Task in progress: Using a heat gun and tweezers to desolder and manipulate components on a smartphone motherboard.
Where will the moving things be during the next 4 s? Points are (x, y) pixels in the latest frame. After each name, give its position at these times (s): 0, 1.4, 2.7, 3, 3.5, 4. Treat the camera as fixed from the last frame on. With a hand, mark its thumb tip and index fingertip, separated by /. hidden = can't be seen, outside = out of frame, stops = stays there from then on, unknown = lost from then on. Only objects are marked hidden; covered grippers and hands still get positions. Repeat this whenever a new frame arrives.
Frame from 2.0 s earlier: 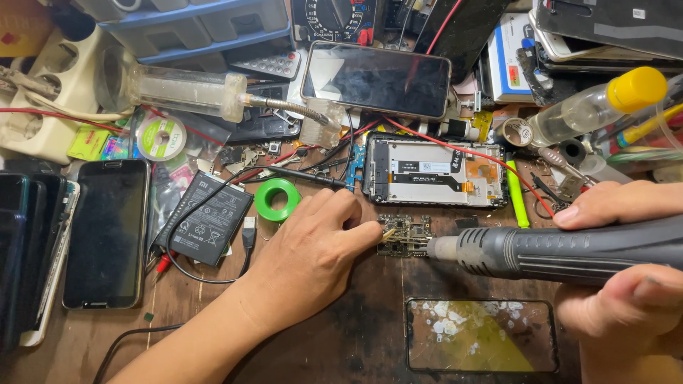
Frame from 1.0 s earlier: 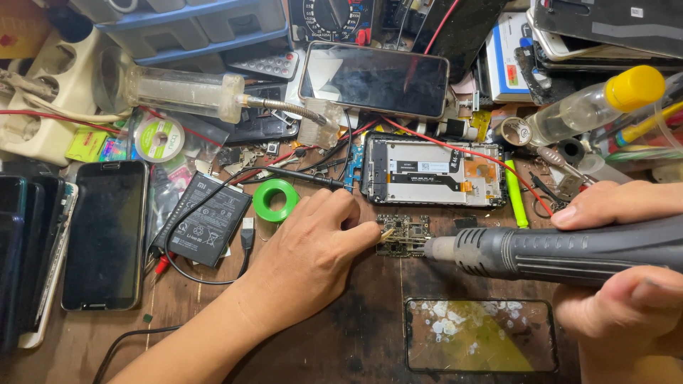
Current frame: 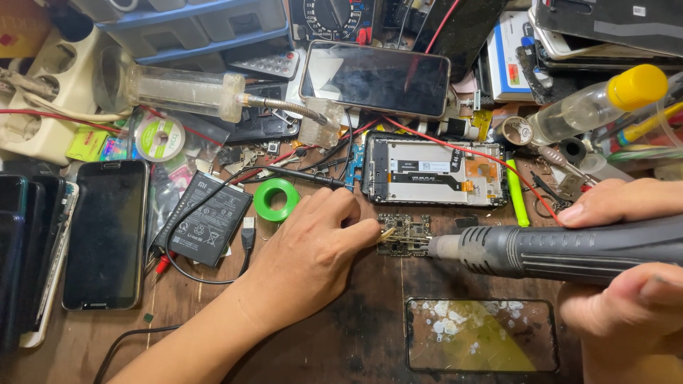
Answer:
dark gray heat gun: (556, 251) (576, 246) (574, 247) stops
metal tweezers: (388, 238) (376, 219) (354, 213) (360, 222) (366, 227) (365, 227)
small smartphone motherboard: (404, 235) (404, 235) (404, 235) (404, 235) (415, 243) (420, 240)
left hand: (348, 230)/(354, 244) (357, 226)/(370, 214) (367, 214)/(372, 206) (381, 221)/(384, 211) (390, 230)/(392, 223) (362, 234)/(323, 253)
right hand: (651, 283)/(639, 264) (678, 271)/(658, 248) outside/(639, 252) outside/(607, 236) outside/(607, 235) outside/(614, 228)

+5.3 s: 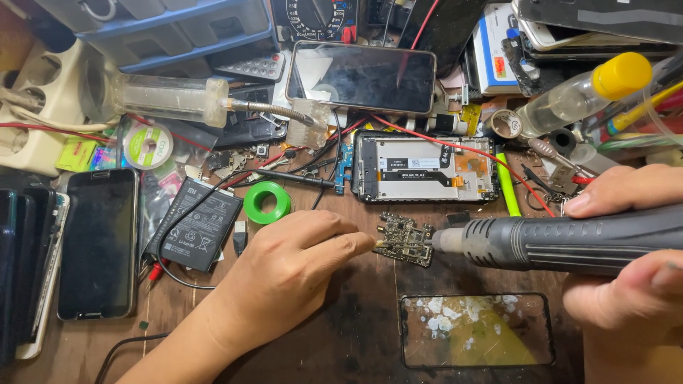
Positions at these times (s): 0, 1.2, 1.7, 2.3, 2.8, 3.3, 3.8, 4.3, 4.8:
metal tweezers: (378, 244) hidden hidden hidden hidden hidden (373, 238) (366, 241) (353, 248)
left hand: (338, 242)/(369, 246) (357, 249)/(371, 244) (356, 260)/(375, 247) (363, 261)/(373, 252) (360, 262)/(373, 253) (360, 261)/(370, 254) (348, 247)/(367, 240) (313, 221)/(336, 238) (300, 235)/(314, 249)
right hand: (668, 273)/(616, 234) (673, 271)/(594, 223) (678, 270)/(608, 234) (670, 269)/(591, 224) (675, 267)/(593, 222) (673, 270)/(596, 227) (677, 271)/(601, 229) (679, 265)/(595, 229) (682, 268)/(600, 226)

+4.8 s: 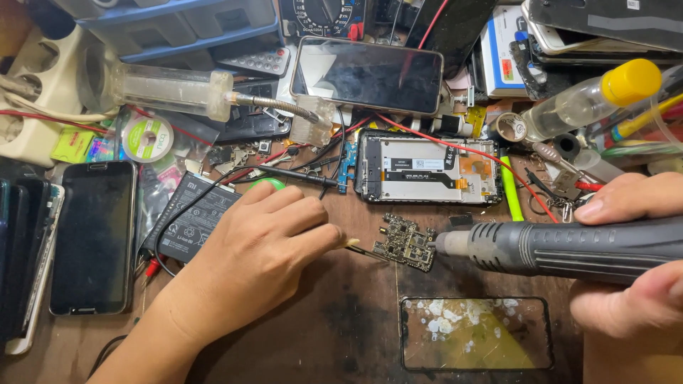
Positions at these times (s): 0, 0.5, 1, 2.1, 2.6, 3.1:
metal tweezers: (356, 249) (344, 238) (335, 241) (386, 262) stops
left hand: (303, 234)/(317, 248) (289, 229)/(311, 238) (293, 223)/(293, 247) (376, 259)/(344, 279) (378, 253)/(353, 277) (385, 256)/(357, 279)
right hand: outside/(605, 233) outside/(607, 224) (680, 267)/(601, 220) (682, 274)/(605, 230) outside/(604, 231) (682, 278)/(600, 230)

